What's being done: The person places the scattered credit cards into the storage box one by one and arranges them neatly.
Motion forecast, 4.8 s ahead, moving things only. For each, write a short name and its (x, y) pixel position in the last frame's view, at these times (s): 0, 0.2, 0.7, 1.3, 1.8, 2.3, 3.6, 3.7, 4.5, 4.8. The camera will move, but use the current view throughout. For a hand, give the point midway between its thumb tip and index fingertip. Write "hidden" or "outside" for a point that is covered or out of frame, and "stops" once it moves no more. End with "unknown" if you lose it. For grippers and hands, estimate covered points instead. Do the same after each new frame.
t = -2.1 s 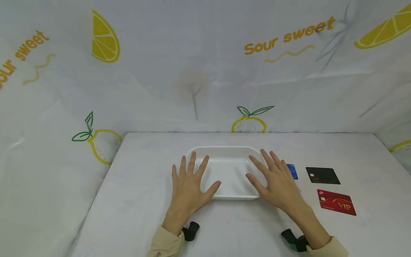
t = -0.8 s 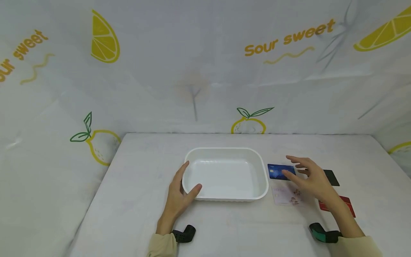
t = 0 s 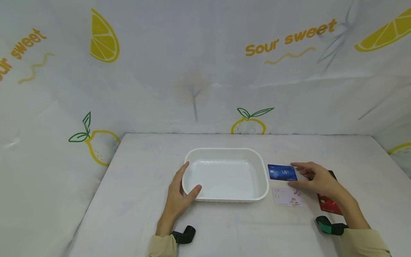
blue VIP card: (283, 173) (283, 173) (281, 171) (281, 171) (280, 172) (282, 168) (255, 163) (251, 163) (225, 168) (217, 169)
right hand: (295, 175) (295, 176) (296, 175) (297, 175) (292, 175) (292, 173) (268, 167) (264, 167) (236, 171) (229, 172)

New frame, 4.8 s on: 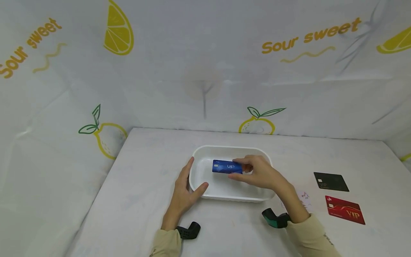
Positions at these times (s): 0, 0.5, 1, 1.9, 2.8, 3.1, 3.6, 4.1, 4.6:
blue VIP card: (227, 167) (218, 168) stops
right hand: (237, 171) (227, 172) (223, 170) (223, 169) (223, 170) (223, 168) (223, 170) (231, 177) (245, 184)

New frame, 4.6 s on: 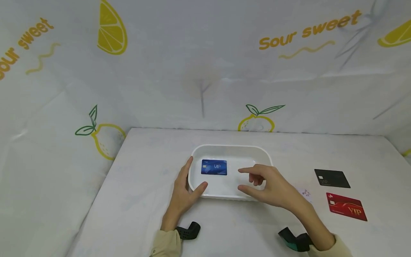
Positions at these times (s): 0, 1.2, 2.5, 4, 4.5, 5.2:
right hand: (245, 183) (283, 197) (308, 201) (308, 199) (307, 198) (313, 193)

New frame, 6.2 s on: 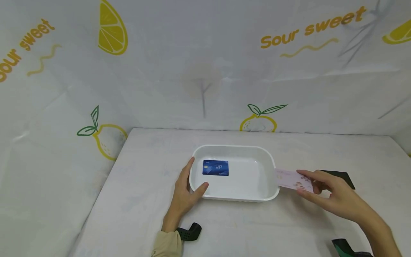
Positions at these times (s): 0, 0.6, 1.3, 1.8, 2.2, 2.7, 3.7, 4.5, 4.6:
pink floral card: (295, 181) (282, 176) (271, 172) (262, 169) (252, 169) (248, 168) (245, 168) stops
right hand: (304, 185) (292, 180) (280, 176) (271, 172) (261, 172) (256, 170) (253, 170) stops

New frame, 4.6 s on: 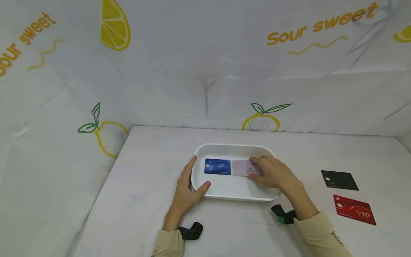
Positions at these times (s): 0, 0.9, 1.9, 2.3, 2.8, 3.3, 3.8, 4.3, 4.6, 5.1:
right hand: (255, 170) (256, 170) (254, 168) (259, 168) (265, 166) (274, 166) (285, 165) (294, 167) (299, 169) (311, 173)

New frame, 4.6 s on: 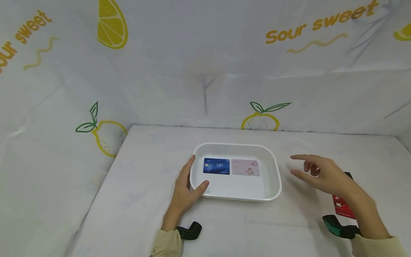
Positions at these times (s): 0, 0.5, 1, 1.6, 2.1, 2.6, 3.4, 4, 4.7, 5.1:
black VIP card: (348, 175) (348, 175) (348, 175) (348, 175) (348, 175) (341, 178) (342, 177) (342, 179) (338, 175) (333, 175)
right hand: (298, 168) (310, 172) (320, 176) (335, 180) (345, 179) (350, 180) (350, 179) (348, 179) (344, 179) (338, 179)

